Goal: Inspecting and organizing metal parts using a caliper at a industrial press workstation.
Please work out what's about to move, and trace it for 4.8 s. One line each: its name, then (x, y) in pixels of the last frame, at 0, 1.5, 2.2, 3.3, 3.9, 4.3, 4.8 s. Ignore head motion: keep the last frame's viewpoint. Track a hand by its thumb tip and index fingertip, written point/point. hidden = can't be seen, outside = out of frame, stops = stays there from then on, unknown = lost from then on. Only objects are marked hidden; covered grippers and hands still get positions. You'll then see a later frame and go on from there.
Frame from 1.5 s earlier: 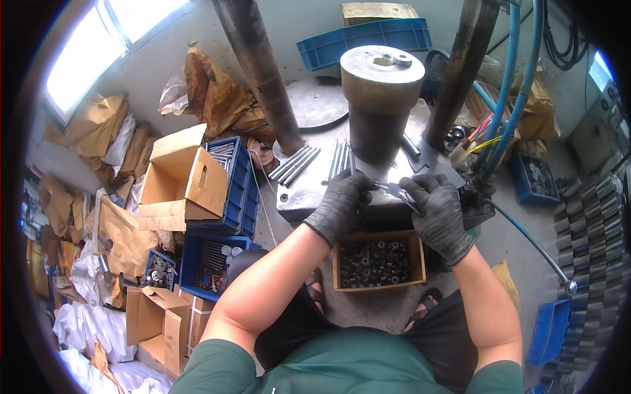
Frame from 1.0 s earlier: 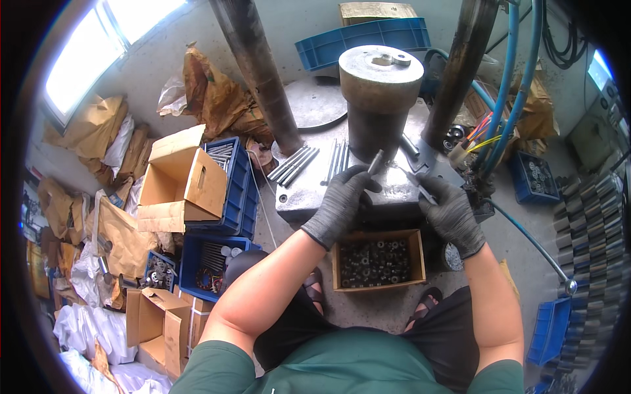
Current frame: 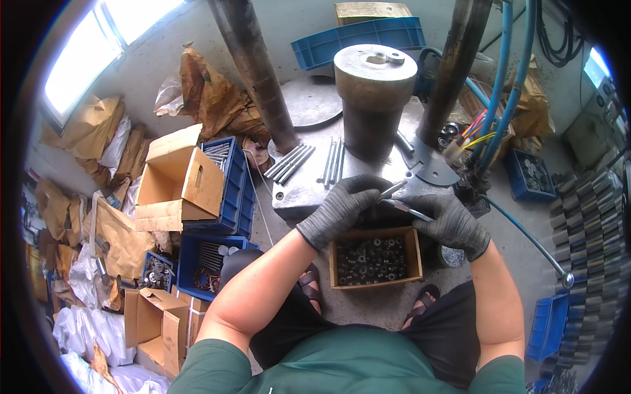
metal caliper: (406, 209) (420, 193) (400, 199) (429, 176) (426, 182) (434, 180) (436, 183)
steel rod: (388, 191) (306, 158) hidden (303, 170) stops
steel rod: (341, 162) (341, 162) (341, 162) (354, 176) (367, 172) (360, 167) (364, 190)
left hand: (380, 190)/(387, 185) (308, 169)/(313, 152) (317, 168)/(316, 155) (346, 173)/(346, 162) (341, 167)/(339, 156) (383, 201)/(377, 184) (367, 196)/(362, 193)
right hand: (418, 221)/(404, 200) (417, 209)/(414, 190) (414, 204)/(411, 193) (407, 189)/(415, 179) (416, 187)/(417, 184) (420, 189)/(421, 183) (420, 195)/(424, 183)

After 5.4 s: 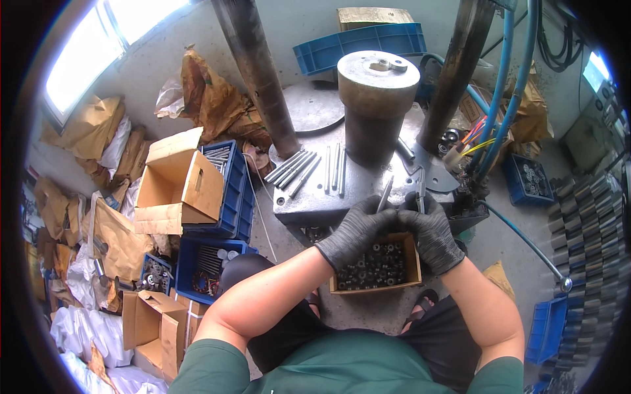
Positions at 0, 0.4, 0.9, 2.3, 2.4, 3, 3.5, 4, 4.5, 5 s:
metal caliper: (421, 193) (407, 202) (398, 204) (428, 203) (424, 209) (406, 217) (401, 221) (391, 215) (388, 209) (415, 193)
steel rod: (385, 196) (358, 179) (356, 178) (391, 194) (389, 198) (389, 200) (388, 194) (358, 176) (346, 166) (349, 167)
left hand: (397, 212)/(397, 210) (377, 196)/(377, 200) (372, 195)/(371, 195) (376, 202)/(379, 194) (374, 200)/(379, 195) (372, 203)/(382, 193) (370, 206)/(387, 194) (345, 176)/(362, 174) (341, 169)/(349, 160) (338, 170)/(358, 162)
right hand: (402, 215)/(405, 198) (415, 226)/(409, 190) (425, 218)/(410, 197) (436, 223)/(423, 200) (433, 230)/(419, 204) (415, 239)/(398, 212) (407, 239)/(396, 211) (399, 230)/(392, 212) (394, 207)/(394, 197) (409, 201)/(410, 193)

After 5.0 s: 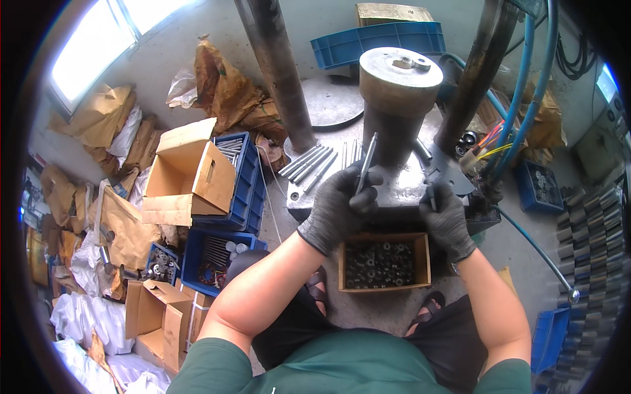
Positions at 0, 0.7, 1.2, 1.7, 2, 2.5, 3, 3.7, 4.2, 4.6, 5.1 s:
metal caliper: (431, 195) (461, 197) (451, 196) (422, 207) (417, 205) (420, 207) (441, 202) (424, 229) (426, 227) (421, 227) (443, 202)
steel rod: (367, 164) (389, 179) (414, 197) (373, 174) (371, 172) (379, 174) (402, 190) (411, 212) (406, 208) (402, 205) (332, 156)
left hand: (357, 167)/(376, 160) (389, 188)/(397, 184) (416, 217)/(417, 212) (392, 196)/(392, 200) (387, 192)/(384, 200) (388, 189)/(391, 192) (392, 198)/(394, 187) (400, 215)/(410, 205) (400, 212)/(411, 203) (392, 204)/(405, 194) (329, 162)/(334, 151)
right hand: (425, 203)/(427, 195) (437, 217)/(441, 203) (428, 220)/(431, 206) (431, 233)/(427, 195) (441, 225)/(429, 197) (439, 222)/(429, 199) (444, 219)/(444, 195) (431, 247)/(424, 220) (432, 246)/(422, 215) (427, 251)/(415, 226) (444, 228)/(438, 213)

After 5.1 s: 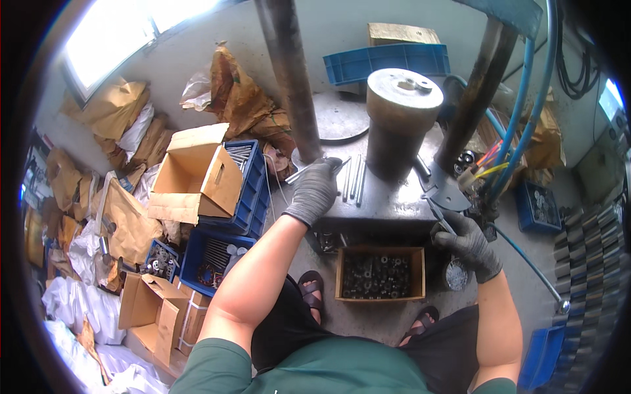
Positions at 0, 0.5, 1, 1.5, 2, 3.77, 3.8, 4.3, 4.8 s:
metal caliper: (439, 216) (446, 213) (457, 218) (473, 224) (474, 230) (392, 206) (391, 205) (402, 218) (438, 202)
steel rod: (347, 180) (347, 180) (347, 180) (347, 180) (347, 180) (347, 180) (347, 180) (342, 159) (408, 190)
bunch of steel rods: (299, 174) (323, 174) (310, 182) (280, 204) (204, 155) hidden hidden hidden hidden
left hand: (334, 173)/(339, 164) (329, 182)/(323, 167) (311, 187)/(302, 170) (297, 202)/(301, 204) (218, 156)/(215, 152) (343, 175)/(339, 165) (342, 176)/(338, 165) (339, 160)/(340, 154) (411, 205)/(410, 204)
right hand: (439, 240)/(433, 226) (449, 239)/(445, 221) (461, 245)/(454, 226) (468, 245)/(464, 236) (474, 250)/(468, 237) (398, 213)/(400, 200) (398, 214)/(400, 201) (405, 220)/(408, 218) (420, 210)/(428, 203)

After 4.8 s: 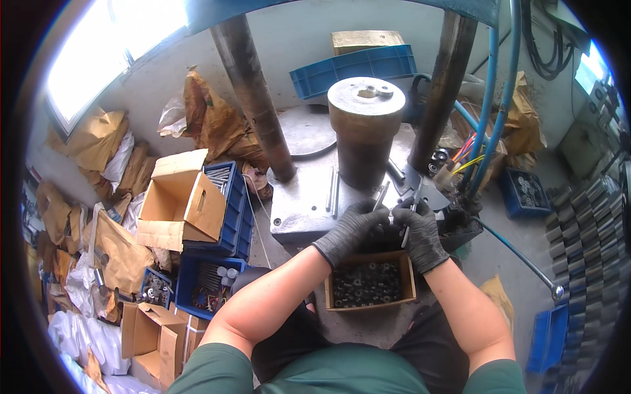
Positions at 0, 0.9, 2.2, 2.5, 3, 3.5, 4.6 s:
metal caliper: (413, 205) (393, 217) (417, 215) (410, 231) (398, 234) (393, 232) (389, 215)
steel rod: (381, 197) (352, 191) (384, 203) (385, 215) (386, 214) (381, 210) (340, 184)
left hand: (386, 211)/(386, 209) (365, 201)/(365, 203) (373, 213)/(369, 209) (373, 215)/(377, 207) (370, 219)/(380, 209) (366, 217)/(385, 208) (345, 196)/(347, 186)
right hand: (396, 214)/(403, 206) (412, 233)/(401, 208) (420, 232)/(417, 210) (414, 246)/(404, 223) (405, 253)/(389, 229) (396, 249)/(386, 222) (387, 221)/(389, 210)

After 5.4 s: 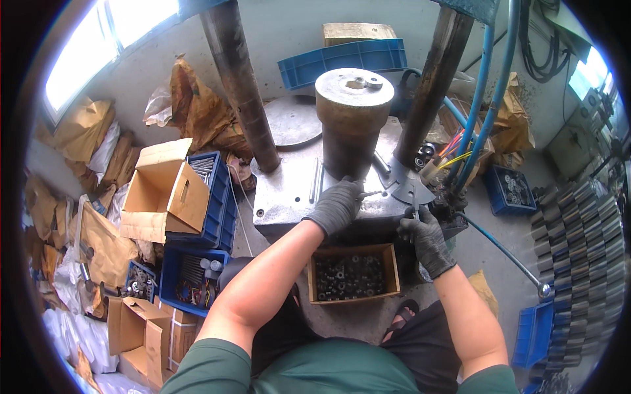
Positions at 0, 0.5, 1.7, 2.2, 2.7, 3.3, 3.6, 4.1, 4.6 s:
metal caliper: (415, 208) (399, 215) (384, 211) (393, 207) (404, 212) (391, 230) (391, 233) (382, 226) (370, 223)
steel rod: (367, 195) (347, 175) (346, 184) (358, 177) (372, 197) (371, 215) (369, 216) (363, 206) (291, 176)
left hand: (360, 196)/(357, 195) (355, 185)/(351, 180) (360, 194)/(360, 190) (357, 192)/(363, 191) (364, 203)/(363, 197) (364, 216)/(377, 210) (360, 216)/(373, 209) (354, 204)/(371, 199) (284, 175)/(287, 167)
right hand: (404, 223)/(406, 212) (400, 237)/(404, 205) (400, 229)/(393, 202) (403, 223)/(398, 202) (406, 228)/(405, 207) (396, 247)/(387, 224) (394, 247)/(386, 223) (391, 252)/(379, 229) (387, 227)/(379, 217)

